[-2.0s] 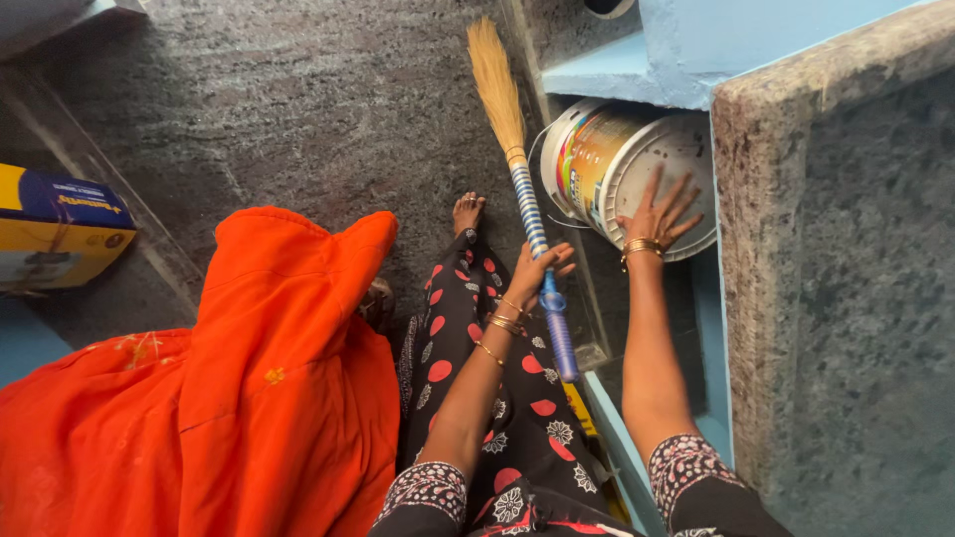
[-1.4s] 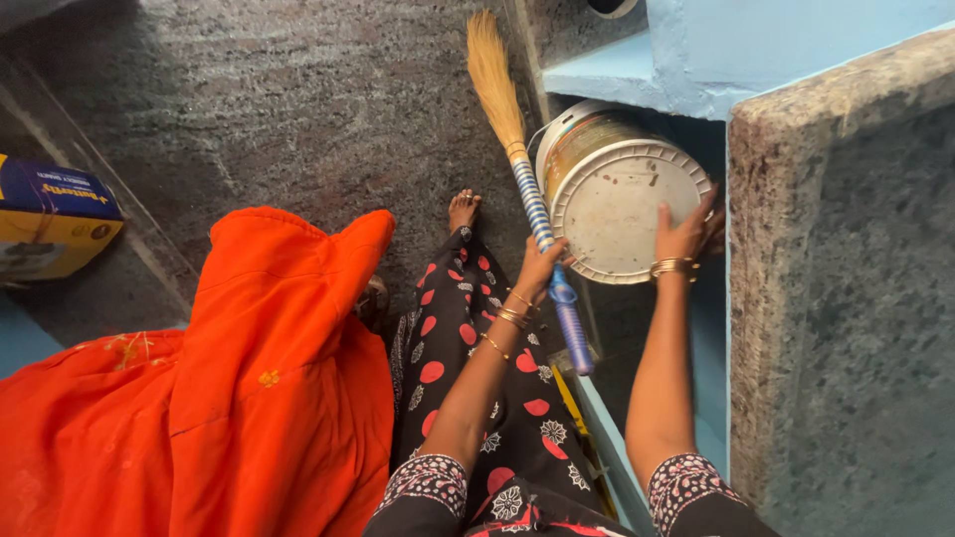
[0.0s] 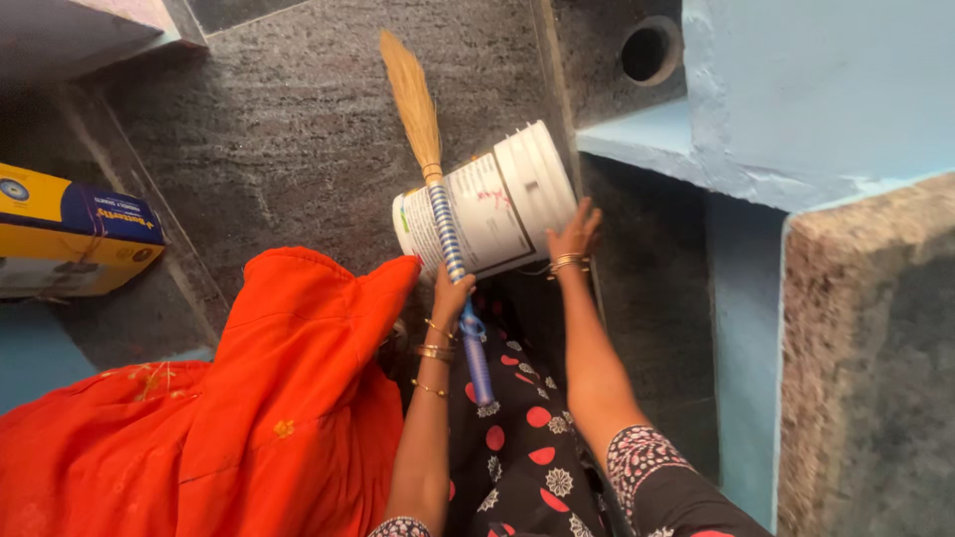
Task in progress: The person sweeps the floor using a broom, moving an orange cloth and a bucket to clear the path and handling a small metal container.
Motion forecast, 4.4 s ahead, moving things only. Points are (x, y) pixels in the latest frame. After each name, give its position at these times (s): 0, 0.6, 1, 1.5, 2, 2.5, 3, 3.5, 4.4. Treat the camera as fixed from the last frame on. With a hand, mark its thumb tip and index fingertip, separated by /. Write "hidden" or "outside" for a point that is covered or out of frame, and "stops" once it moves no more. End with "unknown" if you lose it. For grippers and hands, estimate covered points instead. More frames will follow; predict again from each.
grass broom with blue striped handle: (442, 209) (422, 222) (396, 260) (413, 313) (542, 405) (608, 459) (593, 495) (588, 515) (594, 526)
white plastic paint bucket: (486, 206) (471, 198) (559, 272) (631, 395) (650, 529) outside outside outside outside
left hand: (472, 276)/(460, 268) (457, 297)/(437, 277) (434, 315)/(425, 312) (439, 374)/(421, 363) (491, 450)/(491, 435) (554, 465)/(562, 440) (550, 493)/(550, 484) (545, 519)/(543, 504) (550, 528)/(565, 525)
right hand: (548, 228)/(592, 199) (508, 227)/(524, 203) (486, 324)/(491, 307) (560, 406)/(546, 398) (580, 498)/(574, 479) (547, 524)/(569, 506) outside outside outside

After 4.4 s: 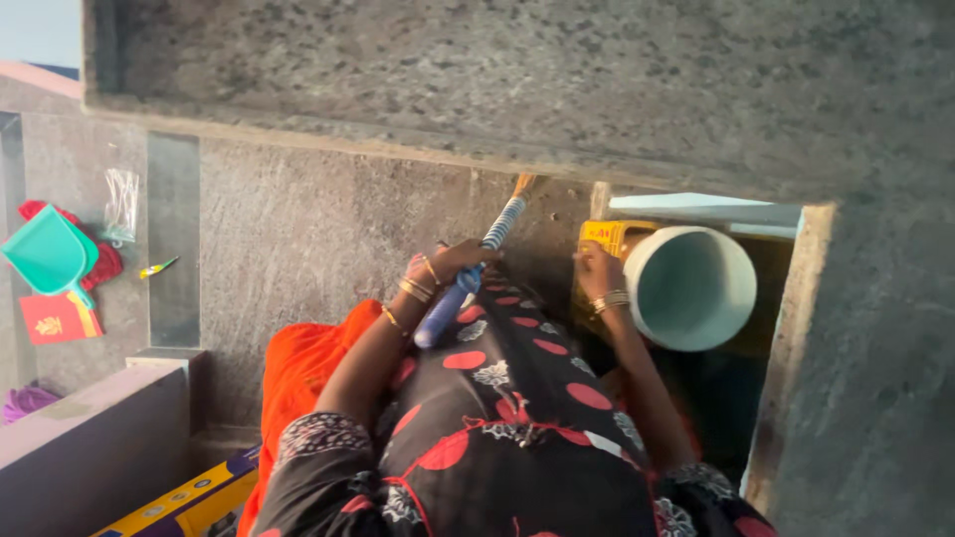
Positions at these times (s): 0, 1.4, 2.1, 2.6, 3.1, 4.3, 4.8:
grass broom with blue striped handle: (506, 221) (619, 176) (703, 200) (682, 177) hidden (594, 213) (547, 195)
left hand: (487, 264)/(497, 249) (592, 232)/(598, 219) (602, 228)/(605, 228) (607, 230)/(605, 238) (587, 222)/(590, 219) (590, 230)/(582, 251) (514, 228)/(515, 227)
right hand: (579, 250)/(583, 239) (612, 240)/(610, 248) (690, 238)/(683, 247) (672, 184)/(661, 204) (677, 134)/(662, 147) (586, 236)/(573, 250) (564, 247)/(559, 242)

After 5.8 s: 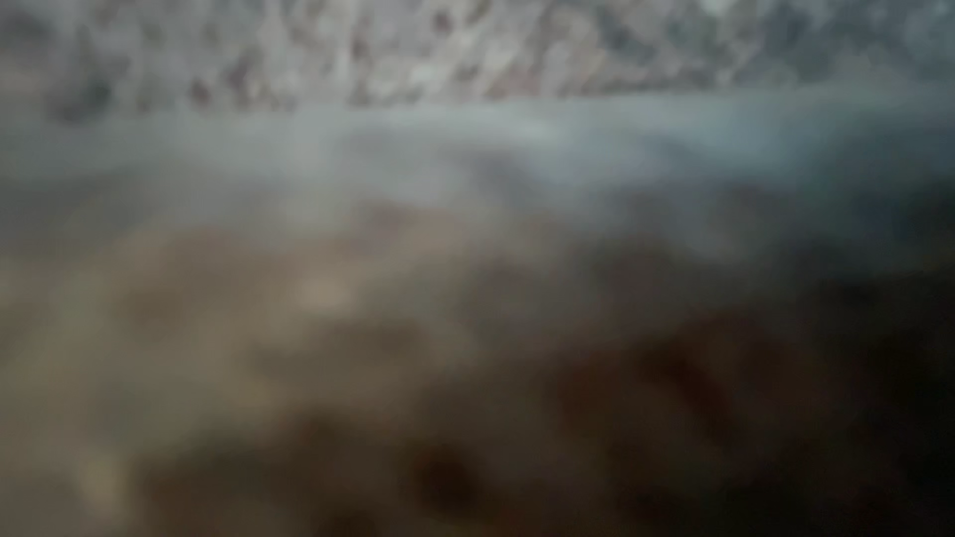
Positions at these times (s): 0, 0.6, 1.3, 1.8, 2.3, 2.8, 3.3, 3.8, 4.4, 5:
grass broom with blue striped handle: hidden (639, 147) outside outside outside outside (792, 21) (750, 92) (666, 111) (683, 125)
left hand: (508, 198)/(503, 183) (525, 182)/(517, 161) (596, 112)/(585, 57) (580, 94)/(565, 45) (582, 102)/(569, 51) (579, 103)/(566, 61) (580, 104)/(566, 68) (573, 109)/(560, 76) (567, 116)/(557, 93) (564, 124)/(555, 104)
right hand: (589, 214)/(593, 204) (605, 132)/(598, 137) outside outside outside (754, 4)/(761, 13) (729, 46)/(738, 62) (689, 101)/(696, 117) (631, 118)/(616, 123) (647, 146)/(636, 148)

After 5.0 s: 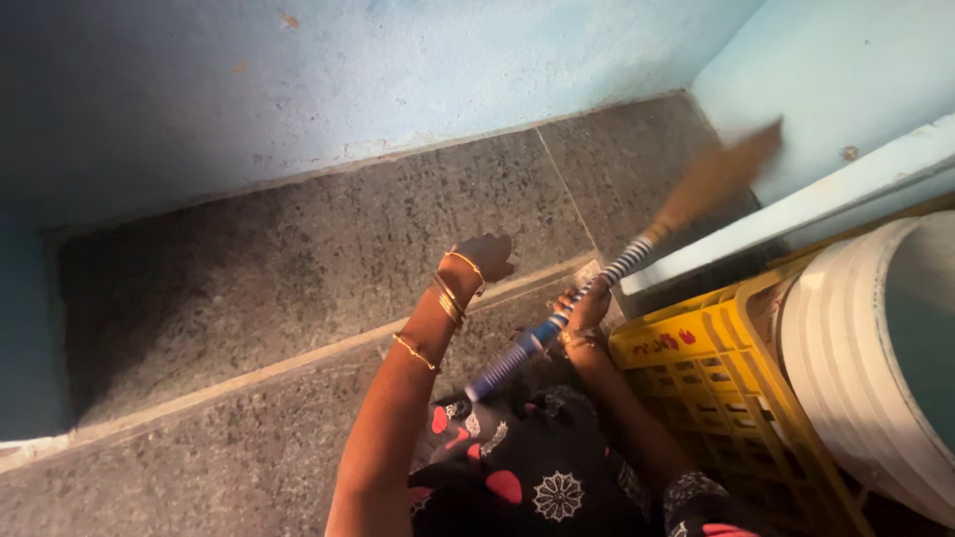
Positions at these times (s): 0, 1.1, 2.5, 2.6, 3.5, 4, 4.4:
grass broom with blue striped handle: (633, 257) (640, 230) (667, 166) (646, 173) (718, 16) (499, 96) (398, 187)
left hand: (512, 268)/(502, 249) (508, 271)/(498, 257) (501, 258)/(494, 249) (502, 259)/(493, 248) (462, 241)/(453, 223) (441, 224)/(435, 200) (365, 230)/(360, 220)
right hand: (602, 279)/(592, 280) (628, 248)/(600, 256) (670, 171)/(655, 173) (652, 177)/(623, 184) (681, 77)/(655, 77) (487, 171)/(486, 168) (424, 252)/(435, 227)

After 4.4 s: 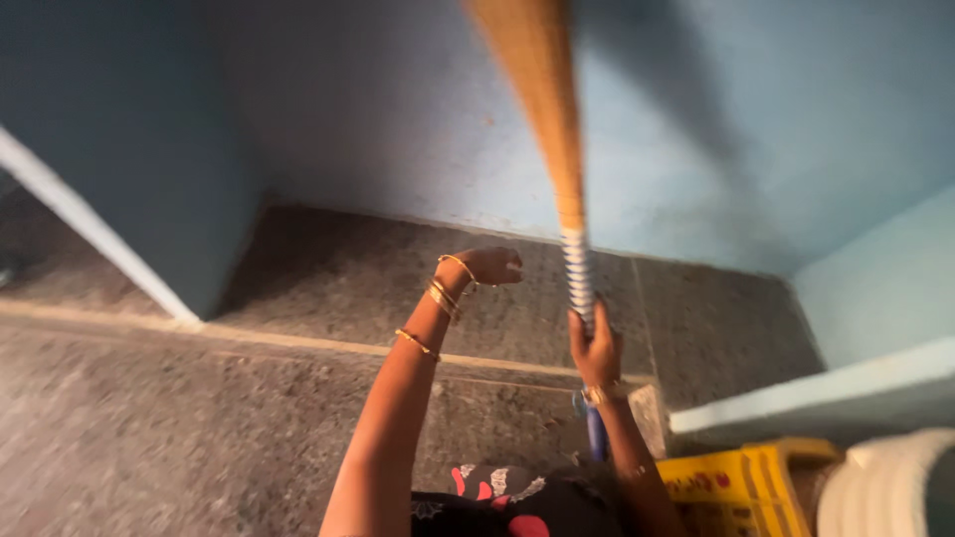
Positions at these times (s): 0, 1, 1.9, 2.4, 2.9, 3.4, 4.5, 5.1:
grass broom with blue striped handle: (575, 254) (429, 139) (373, 238) (401, 138) (463, 272) (396, 347) (477, 288) (481, 277)
left hand: (520, 280)/(517, 270) (443, 261)/(436, 266) (389, 369)/(388, 353) (380, 380)/(380, 365) (398, 388)/(395, 373) (400, 398)/(396, 384) (410, 402)/(405, 389) (402, 402)/(400, 387)
right hand: (574, 314)/(591, 298) (452, 212)/(470, 176) (410, 291)/(415, 253) (425, 205)/(437, 173) (500, 309)/(504, 279) (435, 392)/(437, 372) (504, 349)/(521, 314) (516, 305)/(511, 272)

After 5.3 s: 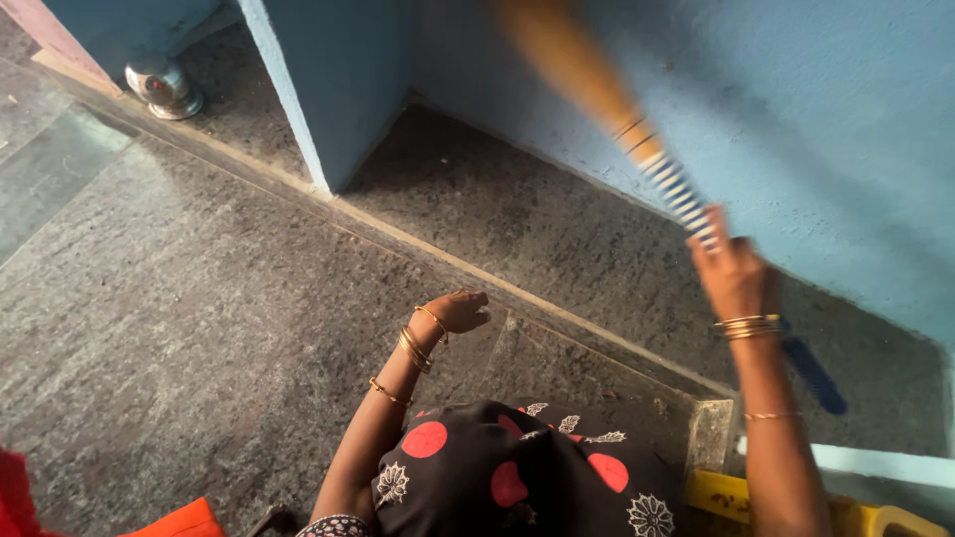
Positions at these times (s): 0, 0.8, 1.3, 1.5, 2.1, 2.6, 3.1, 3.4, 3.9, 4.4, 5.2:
grass broom with blue striped handle: (666, 178) (683, 228) (646, 242) (597, 259) (724, 235) (626, 289) (654, 314) (622, 337) (723, 294) (884, 296) outside
left hand: (488, 318)/(484, 304) (492, 316)/(489, 298) (493, 309)/(490, 290) (494, 307)/(491, 290) (493, 311)/(494, 293) (491, 312)/(496, 295) (499, 316)/(503, 300) (500, 319)/(503, 303) (547, 312)/(549, 294) (600, 317)/(596, 302) (668, 345)/(669, 313)
right hand: (692, 241)/(714, 202) (699, 291)/(726, 263) (655, 297)/(679, 278) (621, 308)/(636, 283) (690, 298)/(715, 284) (617, 346)/(640, 333) (636, 383)/(658, 367) (624, 393)/(638, 376) (699, 356)/(732, 342) (804, 325)/(791, 319) (952, 354)/(918, 338)

